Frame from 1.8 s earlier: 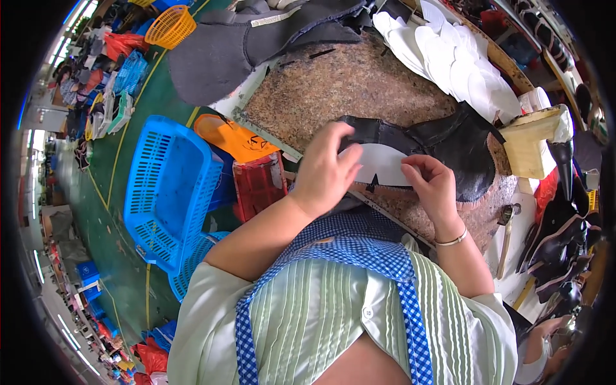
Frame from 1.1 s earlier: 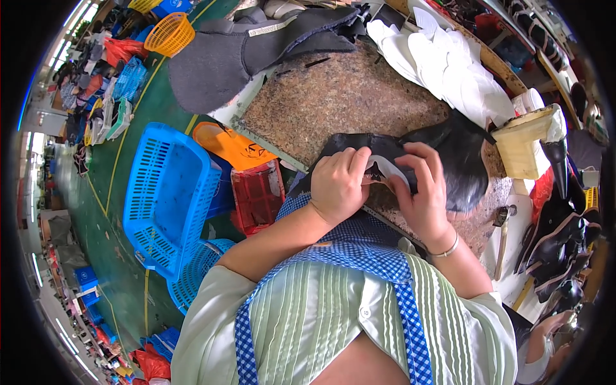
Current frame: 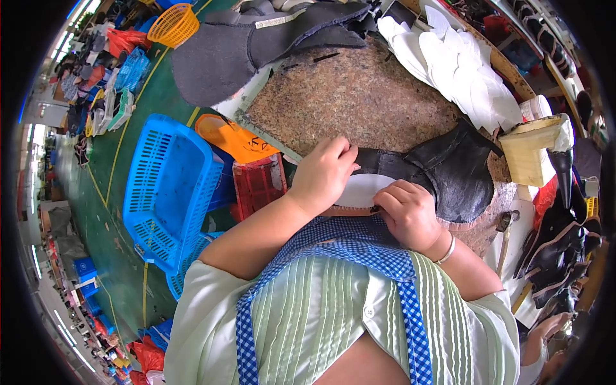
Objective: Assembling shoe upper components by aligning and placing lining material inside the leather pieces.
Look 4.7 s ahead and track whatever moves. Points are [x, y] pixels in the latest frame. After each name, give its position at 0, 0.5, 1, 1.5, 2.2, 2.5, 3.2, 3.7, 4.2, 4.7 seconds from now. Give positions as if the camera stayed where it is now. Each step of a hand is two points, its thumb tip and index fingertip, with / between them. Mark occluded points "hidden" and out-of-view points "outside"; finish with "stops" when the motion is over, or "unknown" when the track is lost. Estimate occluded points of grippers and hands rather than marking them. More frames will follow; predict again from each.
black leather shoe upper: [416, 168] [419, 167] [368, 123] [353, 122] [364, 125] stops
small white notched heel stiffener: [366, 189] [375, 179] [301, 86] stops
white half-moon toe stiffener: hidden hidden hidden hidden [440, 54] [427, 55] [384, 59] [351, 114] [416, 169] [394, 181]
left hand: [354, 169]/[356, 151] [363, 211]/[365, 192] [357, 185]/[379, 154] [379, 213]/[399, 174] [422, 128]/[417, 116] [412, 82]/[421, 63] [362, 58]/[377, 68] [331, 108]/[349, 117] [337, 233]/[336, 222] [368, 174]/[356, 151]
right hand: [384, 212]/[382, 204] [381, 204]/[381, 197] [414, 60]/[416, 60] [403, 58]/[413, 57] [439, 53]/[439, 52] [429, 51]/[429, 54] [441, 101]/[440, 84] [393, 171]/[390, 166] [436, 173]/[438, 170] [409, 182]/[418, 173]

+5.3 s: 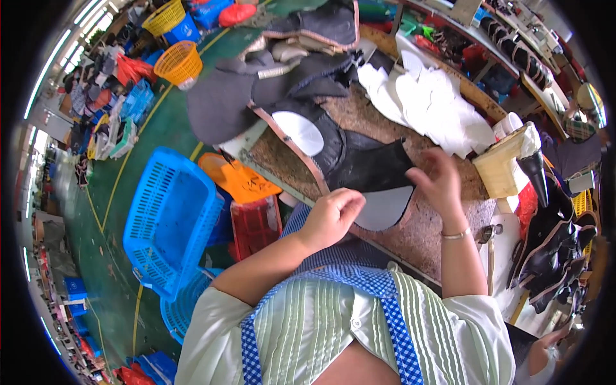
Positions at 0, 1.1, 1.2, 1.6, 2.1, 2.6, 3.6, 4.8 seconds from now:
black leather shoe upper: [345, 159] [364, 234] [360, 233] [340, 205] [356, 190] [356, 190] [359, 190] [345, 250]
dark gray fleece-backed lining: [255, 91] [255, 91] [255, 91] [255, 91] [261, 97] outside [293, 64] [293, 158]
left hand: [359, 203]/[361, 201] [368, 151]/[374, 121] [357, 160]/[356, 142] [301, 140]/[297, 134] [306, 86]/[294, 75] [232, 4]/outside [268, 41]/[258, 40] [362, 215]/[360, 210]
right hand: [408, 176]/[419, 168] [399, 159]/[410, 141] [382, 190]/[392, 152] [388, 181]/[389, 167] [321, 129]/[320, 96] [327, 125]/[328, 96] [418, 181]/[419, 165] [409, 220]/[412, 211]

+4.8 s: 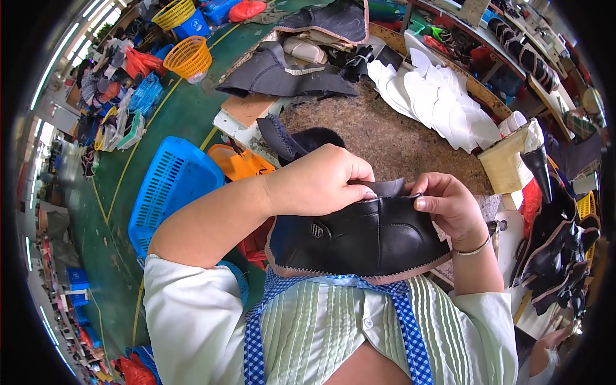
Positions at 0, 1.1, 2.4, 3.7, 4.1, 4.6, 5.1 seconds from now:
black leather shoe upper: [351, 236] [361, 236] [339, 226] [361, 192] [362, 176] [364, 167] [344, 236]
dark gray fleece-backed lining: [303, 142] [386, 145] [365, 120] hidden outside outside [365, 4]
left hand: [369, 198]/[367, 194] [391, 220]/[383, 211] [352, 208]/[358, 174] [364, 148]/[342, 88] [390, 147]/[359, 35] [363, 114]/[348, 57] [385, 119]/[396, 136]
right hand: [415, 205]/[418, 196] [418, 207]/[437, 202] [403, 198]/[403, 179] [393, 153]/[402, 143] [413, 111]/[431, 103] [434, 89]/[462, 91] [454, 126]/[467, 96]

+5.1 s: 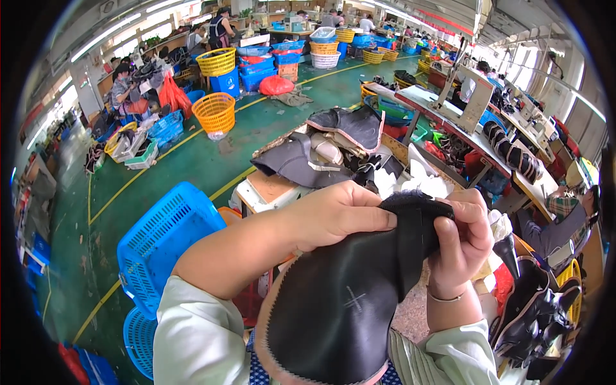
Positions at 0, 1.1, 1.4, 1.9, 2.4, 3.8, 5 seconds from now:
black leather shoe upper: [351, 289] hidden hidden hidden hidden [420, 263] hidden
dark gray fleece-backed lining: [406, 198] [363, 271] [367, 275] [360, 278] [361, 282] hidden hidden
left hand: [392, 218]/[395, 228] [329, 273]/[345, 265] [332, 274]/[345, 265] [332, 284]/[343, 273] [334, 283]/[340, 276] [329, 223]/[334, 220] [348, 139]/[352, 130]
right hand: [427, 223]/[437, 207] [388, 280]/[397, 273] [393, 288]/[402, 280] [371, 284]/[370, 263] [363, 225]/[376, 212] [451, 261]/[458, 253] [535, 304]/[544, 309]

